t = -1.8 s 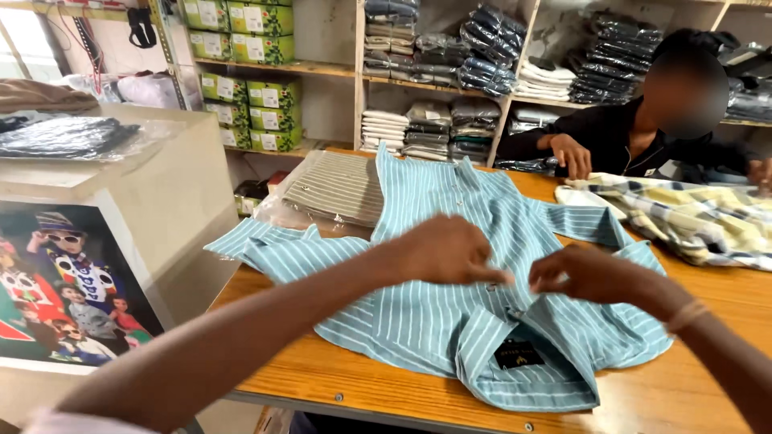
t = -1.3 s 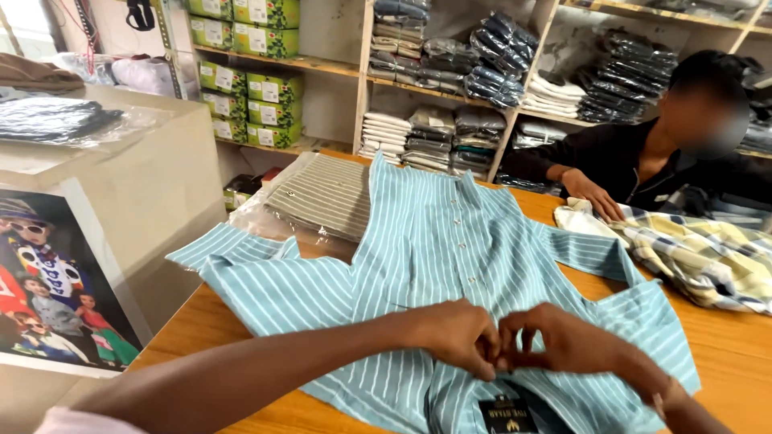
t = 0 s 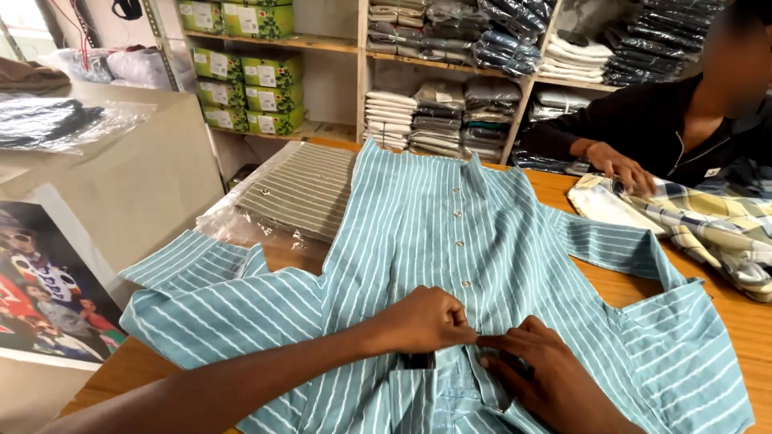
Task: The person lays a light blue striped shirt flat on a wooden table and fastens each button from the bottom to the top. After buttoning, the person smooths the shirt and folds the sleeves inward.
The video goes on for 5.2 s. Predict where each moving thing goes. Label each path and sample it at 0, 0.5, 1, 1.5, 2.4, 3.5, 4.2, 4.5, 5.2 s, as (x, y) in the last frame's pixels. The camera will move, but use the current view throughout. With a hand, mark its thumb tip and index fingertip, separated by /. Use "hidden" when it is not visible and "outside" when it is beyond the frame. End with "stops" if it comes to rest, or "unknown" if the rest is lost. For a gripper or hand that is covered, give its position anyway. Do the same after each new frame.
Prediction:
light blue striped shirt: (452, 295) (451, 292) (451, 288) (449, 280) (451, 283) (456, 279) (453, 281) (453, 283) (448, 279)
left hand: (472, 340)/(451, 341) (470, 330)/(458, 334) (469, 327)/(458, 336) (466, 322)/(459, 328) (468, 340)/(459, 337) (461, 327)/(455, 317) (466, 332)/(456, 333) (463, 335)/(457, 324) (456, 324)/(467, 289)
right hand: (486, 368)/(472, 340) (504, 373)/(473, 337) (503, 363)/(472, 330) (478, 338)/(473, 323) (472, 342)/(471, 333) (476, 336)/(477, 330) (475, 343)/(471, 332) (477, 344)/(466, 330) (476, 341)/(474, 339)

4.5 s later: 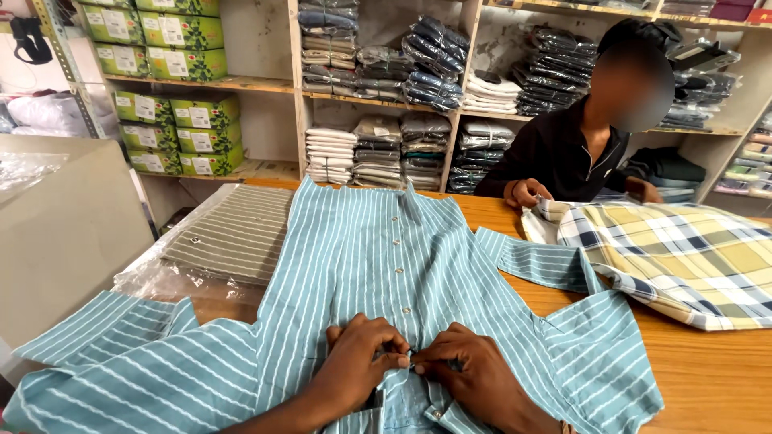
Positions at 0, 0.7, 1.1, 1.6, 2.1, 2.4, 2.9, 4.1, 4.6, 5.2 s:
light blue striped shirt: (393, 313) (387, 311) (387, 317) (391, 307) (393, 305) (388, 303) (392, 303) (390, 301) (387, 298) (382, 294)
left hand: (409, 364)/(403, 354) (398, 355)/(405, 318) (408, 324)/(392, 325) (409, 307)/(395, 299) (401, 300)/(397, 307) (399, 299)/(392, 306) (398, 297)/(391, 294) (409, 300)/(396, 289) (403, 287)/(401, 278) (395, 265)/(393, 268)
right hand: (422, 371)/(412, 359) (421, 369)/(420, 367) (426, 360)/(438, 361) (418, 312)/(415, 304) (412, 316)/(419, 311) (410, 311)/(415, 308) (416, 310)/(415, 302) (418, 310)/(419, 307) (416, 278)/(423, 281) (402, 262)/(407, 259)

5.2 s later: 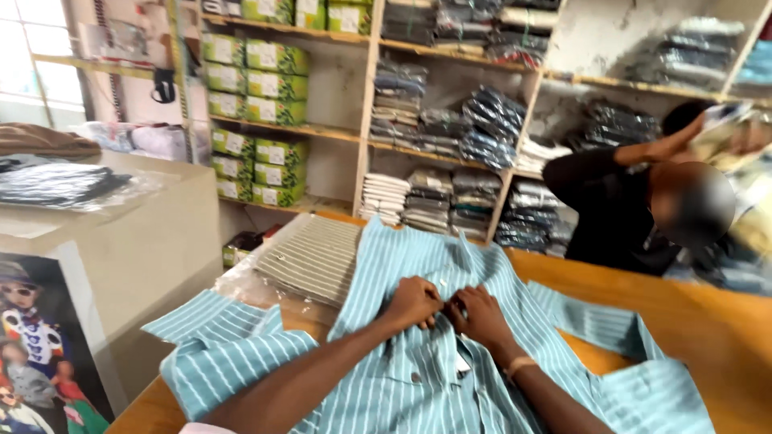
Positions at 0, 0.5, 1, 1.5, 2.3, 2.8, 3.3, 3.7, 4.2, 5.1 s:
light blue striped shirt: (428, 338) (440, 345) (443, 352) (446, 352) (441, 358) (442, 355) (443, 359) stops
left hand: (444, 312)/(441, 315) (444, 298)/(437, 307) (445, 297)/(441, 307) (449, 304)/(443, 308) (439, 298)/(436, 298) (447, 301)/(439, 308) (438, 292)/(433, 295) (433, 309)/(447, 301) (445, 320)/(437, 315) (440, 304)/(437, 294)
right hand: (451, 309)/(456, 308) (448, 313)/(452, 308) (466, 318)/(454, 311) (462, 317)/(454, 312) (465, 317)/(451, 307) (448, 315)/(452, 308) (454, 327)/(439, 308) (467, 319)/(462, 317) (454, 321)/(464, 322) (449, 319)/(450, 313)

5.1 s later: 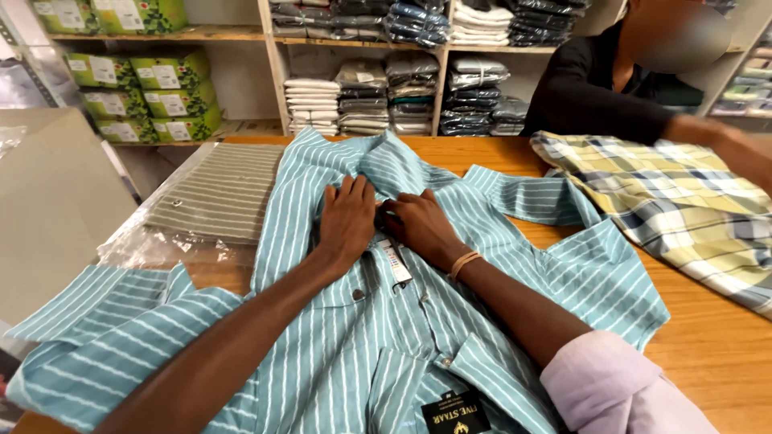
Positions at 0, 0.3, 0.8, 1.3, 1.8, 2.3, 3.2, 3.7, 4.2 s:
left hand: (373, 204)/(368, 194) (373, 199)/(368, 200) (379, 195)/(370, 193) (361, 177)/(354, 181) (383, 194)/(370, 190) (382, 195)/(376, 183) (383, 199)/(371, 198) (379, 194)/(369, 194) (374, 211)/(375, 206)
right hand: (385, 219)/(386, 211) (388, 220)/(384, 216) (396, 216)/(383, 208) (385, 228)/(367, 215) (387, 201)/(392, 204) (389, 207)/(383, 199) (388, 203)/(389, 199) (385, 210)/(389, 204) (386, 216)/(397, 209)

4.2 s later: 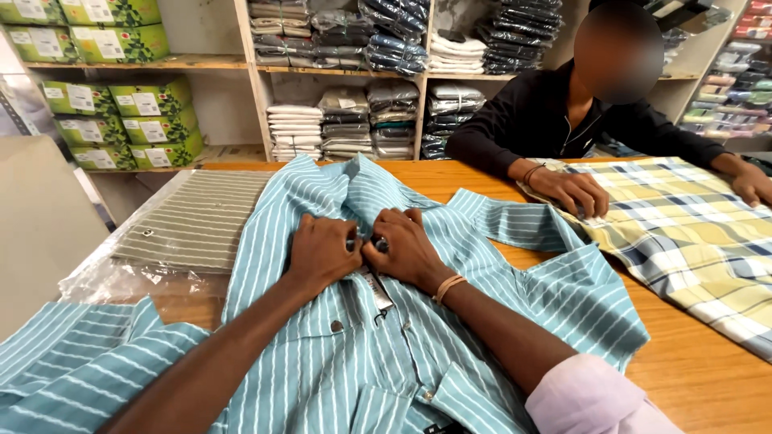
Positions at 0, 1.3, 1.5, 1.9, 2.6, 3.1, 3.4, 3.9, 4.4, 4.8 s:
left hand: (354, 243)/(355, 238) (353, 242)/(357, 242) (359, 236)/(350, 239) (353, 231)/(348, 234) (350, 229)/(348, 226) (350, 222)/(354, 220) (361, 223)/(356, 223) (360, 228)/(352, 227) (358, 226)/(355, 215) (366, 235)/(356, 230)
right hand: (366, 249)/(377, 241) (369, 254)/(380, 247) (367, 255)/(379, 247) (371, 251)/(368, 232) (375, 246)/(366, 223) (373, 241)/(371, 225) (363, 247)/(369, 231) stops

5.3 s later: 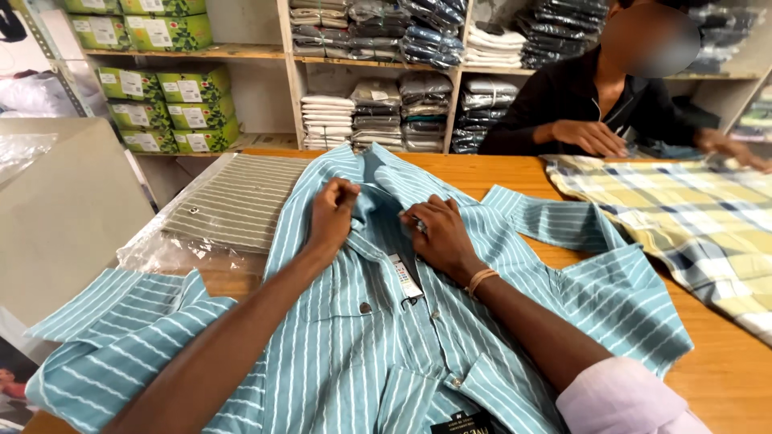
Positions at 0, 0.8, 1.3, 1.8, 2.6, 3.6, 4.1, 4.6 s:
light blue striped shirt: (401, 278) (401, 281) (404, 279) (406, 278) (411, 280) (414, 304) (412, 296) (418, 296)
left hand: (367, 202)/(370, 199) (368, 189)/(354, 183) (398, 226)/(418, 199) (381, 208)/(383, 183) (387, 188)/(365, 151) (411, 346)/(439, 361) (407, 352)/(417, 339) (418, 332)/(426, 319)
right hand: (411, 234)/(404, 227) (415, 220)/(422, 214) (422, 217)/(427, 212) (420, 221)/(424, 215) (468, 141)/(476, 118) (467, 337)/(468, 331) (460, 351)/(453, 340) (457, 350)/(444, 335)

